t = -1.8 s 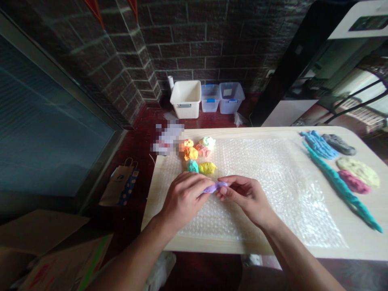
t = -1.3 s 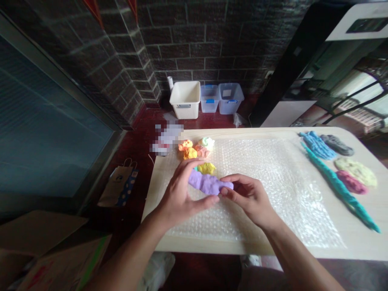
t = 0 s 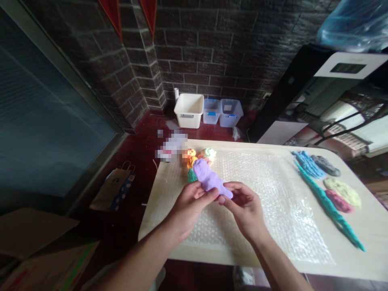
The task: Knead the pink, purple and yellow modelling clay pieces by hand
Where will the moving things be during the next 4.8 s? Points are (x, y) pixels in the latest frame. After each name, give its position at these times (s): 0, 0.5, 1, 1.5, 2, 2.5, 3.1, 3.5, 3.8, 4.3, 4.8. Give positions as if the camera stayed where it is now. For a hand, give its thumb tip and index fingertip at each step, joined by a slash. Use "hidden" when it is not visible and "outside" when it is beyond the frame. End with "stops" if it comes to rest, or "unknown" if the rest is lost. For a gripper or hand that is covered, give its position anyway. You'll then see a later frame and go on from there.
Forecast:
purple modelling clay: (210, 179) (214, 181) (223, 189) (230, 208) (231, 209) (230, 221) (224, 231) (220, 230) (217, 230) (209, 225) (208, 227)
left hand: (219, 186)/(219, 183) (236, 194)/(223, 188) (240, 200)/(225, 177) (240, 220)/(228, 196) (233, 211)/(229, 201) (239, 211)/(228, 203) (240, 203)/(233, 197) (235, 202)/(230, 197) (234, 203)/(228, 201) (228, 205)/(223, 204) (228, 206)/(226, 207)
right hand: (220, 199)/(224, 187) (224, 207)/(225, 194) (244, 209)/(234, 192) (256, 212)/(247, 185) (250, 221)/(242, 210) (237, 218)/(232, 198) (240, 221)/(242, 197) (236, 225)/(239, 196) (242, 225)/(233, 194) (239, 217)/(226, 192) (234, 215)/(222, 200)

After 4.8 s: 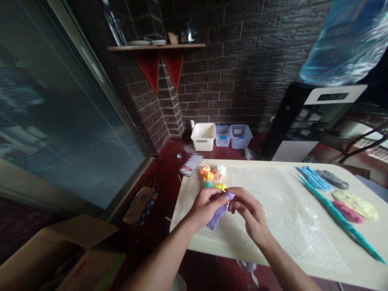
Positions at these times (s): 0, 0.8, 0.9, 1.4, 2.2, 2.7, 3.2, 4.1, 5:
purple modelling clay: (219, 211) (223, 195) (224, 195) (224, 196) (228, 198) (229, 202) (229, 204) (231, 208) (229, 196)
left hand: (231, 196)/(231, 201) (227, 196)/(231, 193) (227, 196)/(231, 192) (231, 201)/(230, 193) (229, 190)/(227, 188) (230, 192)/(226, 191) (232, 195)/(228, 195) (232, 193)/(229, 195) (230, 194)/(227, 192)
right hand: (235, 202)/(227, 193) (232, 196)/(229, 191) (232, 196)/(228, 193) (234, 192)/(230, 191) (232, 194)/(229, 196) (231, 197)/(227, 194) (230, 199)/(227, 195) (231, 196)/(227, 197) (232, 195)/(228, 195)

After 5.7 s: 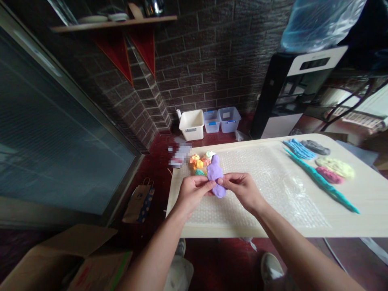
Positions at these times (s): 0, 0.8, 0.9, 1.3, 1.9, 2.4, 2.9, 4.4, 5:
purple modelling clay: (216, 175) (214, 171) (215, 171) (217, 172) (218, 170) (215, 168) (214, 168) (203, 178) (202, 177)
left hand: (219, 182)/(217, 182) (222, 183)/(220, 182) (222, 184)/(220, 184) (220, 182)/(218, 183) (221, 182)/(219, 180) (221, 183)/(216, 184) (222, 185)/(218, 183) (198, 164)/(208, 163) (195, 163)/(204, 159)
right hand: (218, 182)/(216, 184) (217, 182)/(217, 186) (217, 183)/(216, 187) (216, 183)/(219, 190) (218, 181)/(218, 187) (218, 185)/(216, 186) (218, 187)/(216, 188) (207, 195)/(208, 198) (208, 193)/(208, 197)

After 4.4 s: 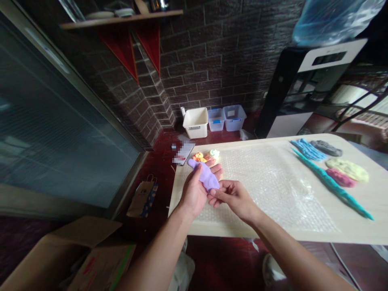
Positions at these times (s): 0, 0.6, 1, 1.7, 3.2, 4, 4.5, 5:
purple modelling clay: (207, 176) (206, 176) (219, 173) (235, 188) (249, 186) (256, 178) (238, 178) (239, 173)
left hand: (202, 162)/(213, 161) (199, 161)/(208, 158) (206, 164)/(209, 162) (216, 173)/(216, 169) (220, 176)/(220, 174) (242, 184)/(241, 181) (240, 182)/(238, 179) (238, 179)/(230, 167)
right hand: (210, 194)/(211, 197) (212, 191)/(211, 196) (228, 179)/(226, 185) (233, 191)/(233, 188) (257, 187)/(260, 182) (245, 200)/(244, 201) (244, 183)/(243, 194) (249, 179)/(244, 168)

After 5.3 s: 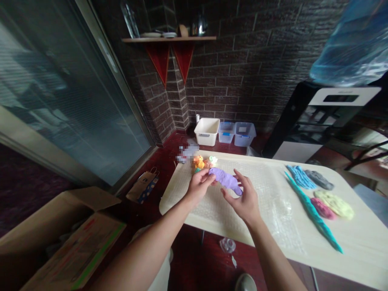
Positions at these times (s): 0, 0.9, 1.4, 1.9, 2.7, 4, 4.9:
purple modelling clay: (226, 180) (226, 204) (226, 205) (224, 200) (222, 200) (217, 178) (228, 182)
left hand: (218, 175)/(218, 174) (227, 189)/(226, 188) (227, 188)/(225, 188) (227, 186)/(224, 185) (223, 184)/(222, 182) (211, 175)/(213, 175) (205, 170)/(207, 172)
right hand: (225, 190)/(232, 170) (222, 187)/(226, 190) (223, 187)/(226, 190) (225, 185)/(226, 188) (223, 185)/(223, 185) (227, 178)/(230, 168) (238, 173)/(238, 171)

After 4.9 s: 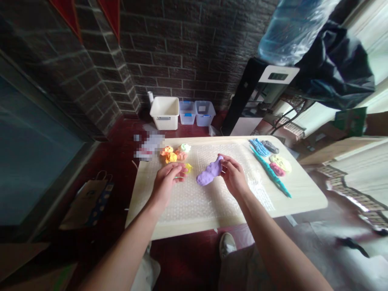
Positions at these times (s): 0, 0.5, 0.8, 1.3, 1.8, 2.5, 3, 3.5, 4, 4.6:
purple modelling clay: (210, 171) (234, 165) (288, 177) (283, 180) (273, 170) (267, 173) stops
bright yellow modelling clay: (188, 168) (188, 168) (188, 168) (188, 168) (188, 168) (188, 168) (188, 168) (189, 164) (192, 166) (214, 171)
left hand: (183, 167)/(185, 167) (193, 172)/(191, 173) (194, 174)/(193, 173) (203, 180)/(199, 180) (207, 184)/(203, 184) (205, 186)/(204, 187) (201, 179)/(197, 190) (182, 169)/(179, 180) (174, 168)/(171, 180) (187, 169)/(192, 177)
right hand: (221, 160)/(219, 157) (249, 159)/(249, 153) (298, 187)/(299, 187) (292, 189)/(288, 188) (282, 176)/(279, 178) (274, 185)/(270, 182) (269, 172)/(272, 187) (187, 169)/(182, 159) (188, 168)/(189, 161) (203, 159)/(210, 174)

